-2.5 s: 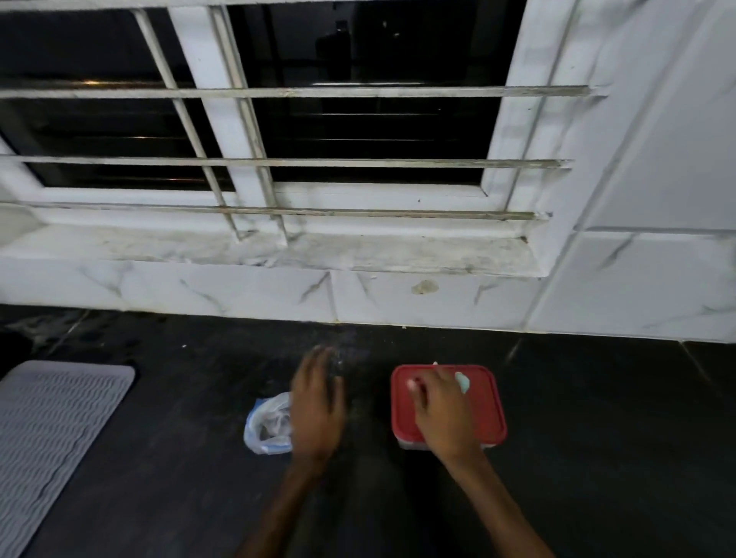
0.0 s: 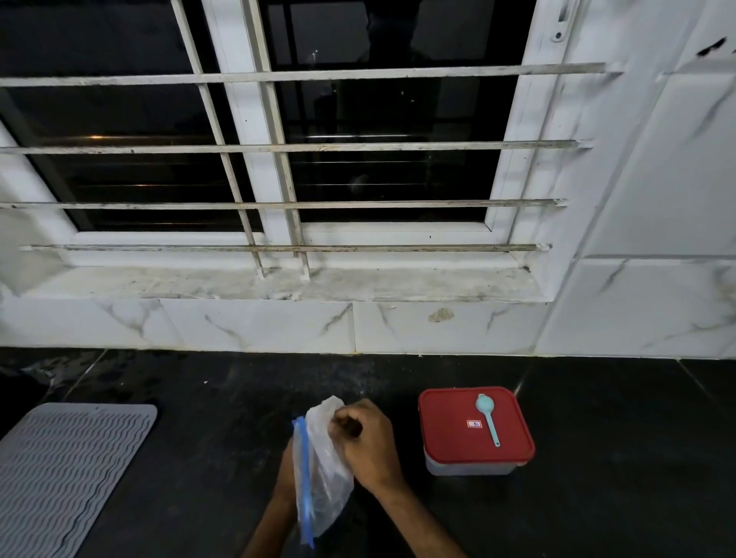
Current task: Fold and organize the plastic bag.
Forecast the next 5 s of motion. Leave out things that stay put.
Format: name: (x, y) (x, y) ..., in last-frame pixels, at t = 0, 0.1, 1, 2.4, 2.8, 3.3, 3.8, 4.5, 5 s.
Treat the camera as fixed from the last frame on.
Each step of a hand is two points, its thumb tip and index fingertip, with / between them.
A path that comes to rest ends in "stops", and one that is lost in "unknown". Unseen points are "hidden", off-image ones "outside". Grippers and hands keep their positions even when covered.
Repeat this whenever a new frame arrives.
clear zip bag with blue seal: (323, 469) (321, 464) (324, 442) (353, 453) (349, 460) (358, 467) (357, 462) (339, 469) (338, 478)
right hand: (329, 428)/(328, 423) (347, 418)/(347, 424) (332, 457)/(334, 447) (366, 482)/(367, 467) (363, 481)/(369, 462) (395, 514)/(397, 515) (393, 522)/(396, 525) (378, 474)/(384, 496) (356, 504)/(365, 493)

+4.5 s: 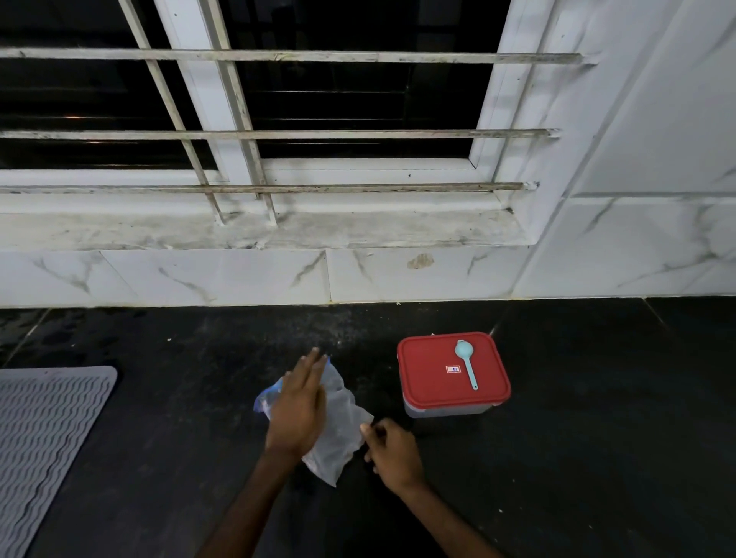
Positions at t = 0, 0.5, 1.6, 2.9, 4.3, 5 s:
clear zip bag with blue seal: (322, 421) (321, 427) (321, 431) (310, 463) (316, 433) (321, 444)
left hand: (323, 384)/(319, 354) (352, 444)/(329, 399) (330, 459)/(316, 440) (241, 439)/(246, 439) (298, 415)/(282, 389) (316, 420)/(297, 398)
right hand: (361, 423)/(367, 443) (340, 452)/(349, 441) (313, 434)/(323, 406) (335, 383)/(333, 395) (310, 395)/(321, 364) (317, 423)/(334, 384)

